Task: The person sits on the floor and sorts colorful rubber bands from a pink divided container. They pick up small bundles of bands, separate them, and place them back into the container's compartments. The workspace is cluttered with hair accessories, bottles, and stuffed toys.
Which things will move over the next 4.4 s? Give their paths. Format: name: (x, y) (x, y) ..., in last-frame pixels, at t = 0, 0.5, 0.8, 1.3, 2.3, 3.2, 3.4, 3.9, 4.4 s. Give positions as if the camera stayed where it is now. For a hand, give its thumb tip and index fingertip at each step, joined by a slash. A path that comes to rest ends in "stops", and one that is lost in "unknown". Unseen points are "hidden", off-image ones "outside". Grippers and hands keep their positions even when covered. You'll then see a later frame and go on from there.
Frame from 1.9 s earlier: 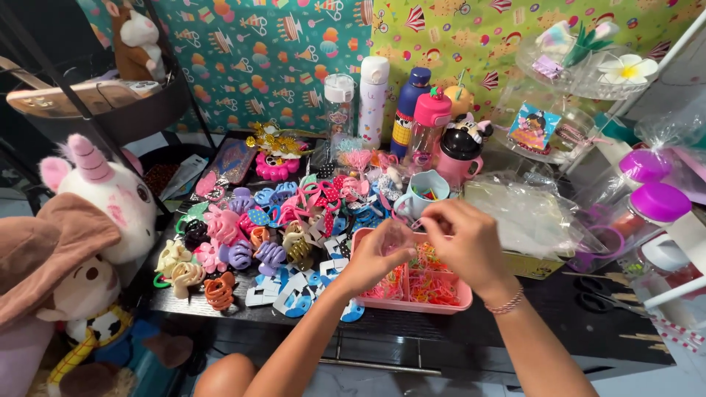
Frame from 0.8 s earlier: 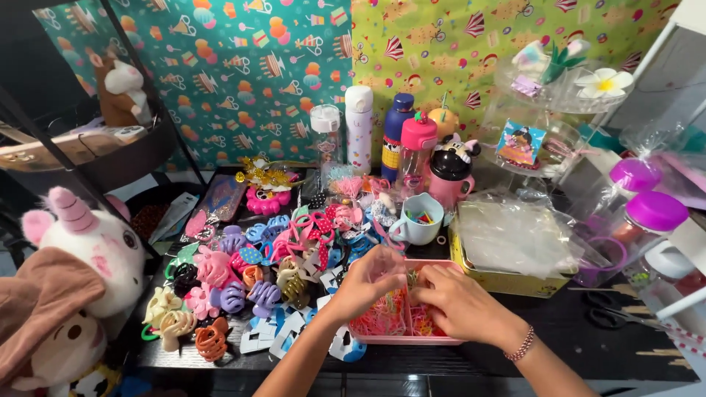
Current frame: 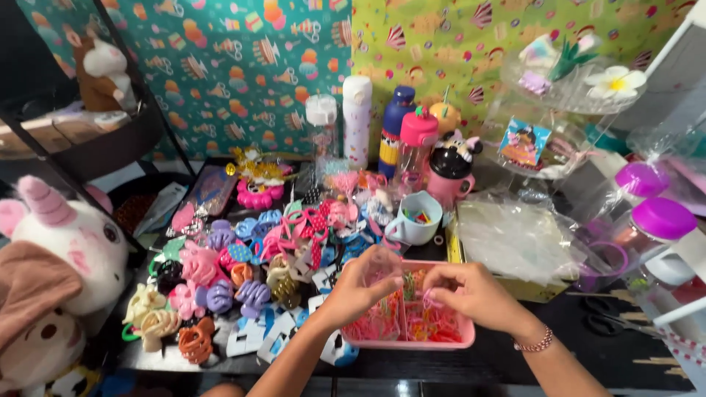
small clear bag of pink rubber bands: (382, 271) (383, 272) (372, 273) (357, 276) stops
left hand: (403, 280)/(401, 271) (404, 288)/(400, 269) (399, 284)/(396, 256) (375, 280)/(372, 264) (380, 287)/(377, 264) (370, 278)/(371, 268) stops
right hand: (425, 294)/(422, 299) (402, 245)/(396, 241) (382, 255)/(368, 253) (421, 320)/(416, 314) (368, 265)/(366, 265) (432, 313)/(420, 311) (425, 310)/(423, 311) (431, 301)/(433, 305) (424, 322)/(417, 320)

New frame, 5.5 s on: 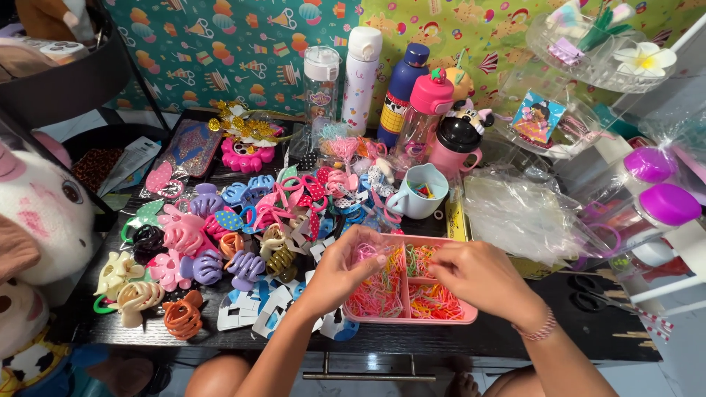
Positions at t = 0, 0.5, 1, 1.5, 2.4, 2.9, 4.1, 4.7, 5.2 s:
small clear bag of pink rubber bands: (367, 253) (367, 252) (367, 253) (358, 245) (352, 244) (355, 243) (361, 245) (352, 242) (351, 242)
left hand: (385, 260)/(384, 241) (384, 255)/(384, 244) (384, 256)/(384, 244) (378, 249)/(378, 232) (372, 249)/(370, 231) (373, 250)/(371, 233) (377, 254)/(377, 237) (372, 248)/(371, 231) (372, 249)/(371, 231)
right hand: (436, 269)/(434, 274) (419, 300)/(418, 301) (434, 302)/(432, 306) (396, 257)/(385, 244) (402, 256)/(398, 250) (402, 257)/(397, 256) (387, 209)/(376, 208) (405, 258)/(394, 252) (414, 251)/(408, 253)

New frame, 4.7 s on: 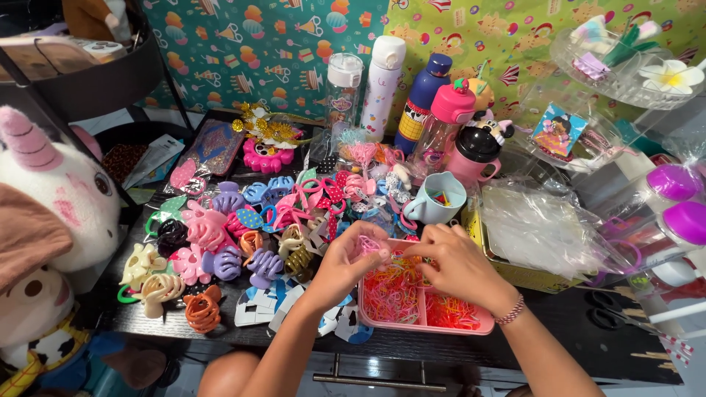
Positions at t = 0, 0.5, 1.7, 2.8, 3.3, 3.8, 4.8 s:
small clear bag of pink rubber bands: (370, 246) (369, 246) (372, 248) (371, 249) (375, 252) (377, 257) (379, 257)
left hand: (389, 253)/(388, 235) (390, 253)/(389, 235) (393, 256)/(391, 239) (391, 256)/(389, 238) (392, 260)/(391, 242) (397, 265)/(395, 247) (398, 264)/(397, 246)
right hand: (421, 264)/(410, 258) (430, 257)/(424, 260) (440, 247)/(431, 244) (417, 279)/(415, 276) (427, 255)/(420, 251) (408, 236)/(403, 233) (410, 234)/(397, 235)

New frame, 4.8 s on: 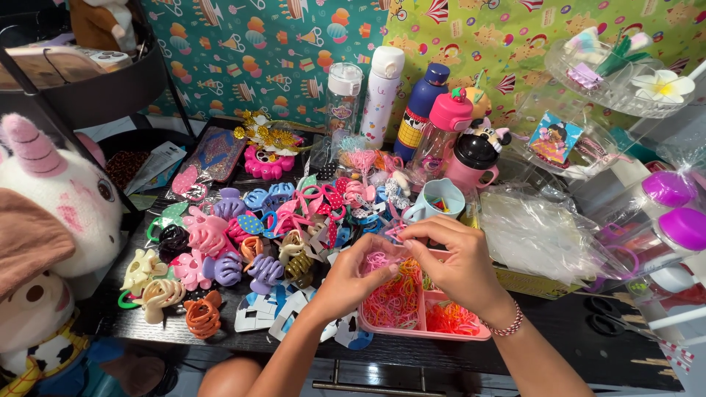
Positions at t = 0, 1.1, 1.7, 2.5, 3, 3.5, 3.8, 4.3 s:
right hand: (408, 239)/(396, 240) (463, 301)/(452, 305) (460, 297)/(453, 296) (423, 272)/(410, 271) (404, 281)/(402, 281) (407, 278)/(402, 278) (421, 243)/(416, 238) (387, 239)/(385, 241)

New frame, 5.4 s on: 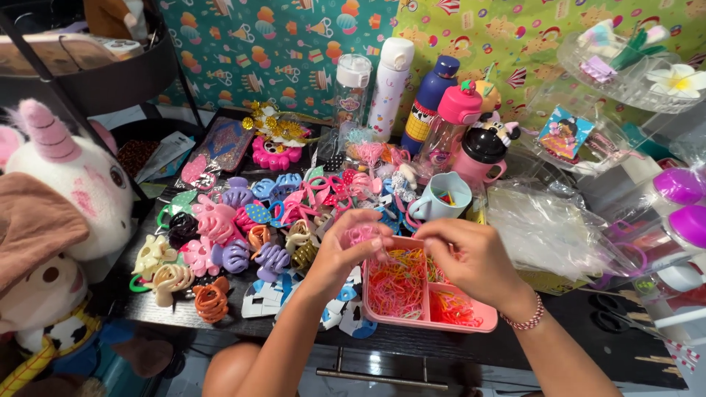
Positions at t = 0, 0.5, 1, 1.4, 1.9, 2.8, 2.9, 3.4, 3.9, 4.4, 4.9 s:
small clear bag of pink rubber bands: (362, 235) (368, 238) (377, 244) (375, 246) (362, 236) (368, 242) (368, 240) (368, 241) (378, 251) (362, 238) (371, 243)
left hand: (383, 245)/(382, 217) (385, 243)/(385, 219) (394, 250)/(396, 225) (394, 251)/(396, 229) (380, 239)/(380, 216) (389, 244)/(388, 221) (389, 245)/(387, 222) (388, 247)/(389, 224) (398, 256)/(400, 233) (380, 241)/(383, 219) (388, 249)/(390, 227)
right hand: (423, 242)/(412, 241) (390, 287)/(396, 280) (439, 231)/(439, 230) (411, 217)/(409, 216) (410, 272)/(413, 272) (405, 282)/(405, 281) (402, 286)/(405, 282) (419, 265)/(414, 263) (401, 222)/(394, 220) (428, 260)/(426, 254) (432, 245)/(430, 245)

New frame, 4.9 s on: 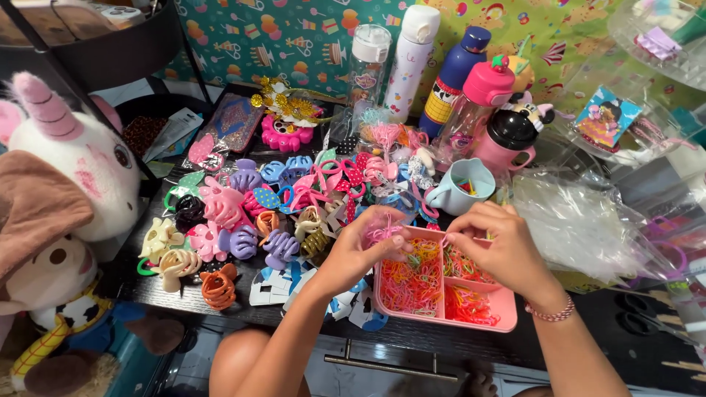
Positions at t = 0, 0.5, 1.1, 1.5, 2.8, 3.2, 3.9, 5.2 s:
small clear bag of pink rubber bands: (385, 235) (394, 242) (418, 247) (446, 254) (477, 253) (492, 262) (491, 259) (483, 259)
left hand: (404, 242)/(406, 218) (414, 250)/(417, 225) (420, 236)/(433, 224) (455, 225)/(459, 225) (499, 243)/(497, 241) (522, 259)/(526, 245) (402, 253)/(410, 251) (427, 265)/(426, 262)
right hand: (451, 238)/(449, 238) (455, 210)/(454, 211) (424, 268)/(420, 252) (457, 261)/(448, 272) (490, 261)/(476, 254) (485, 281)/(478, 253) (487, 270)/(478, 253) (479, 275)/(469, 256)

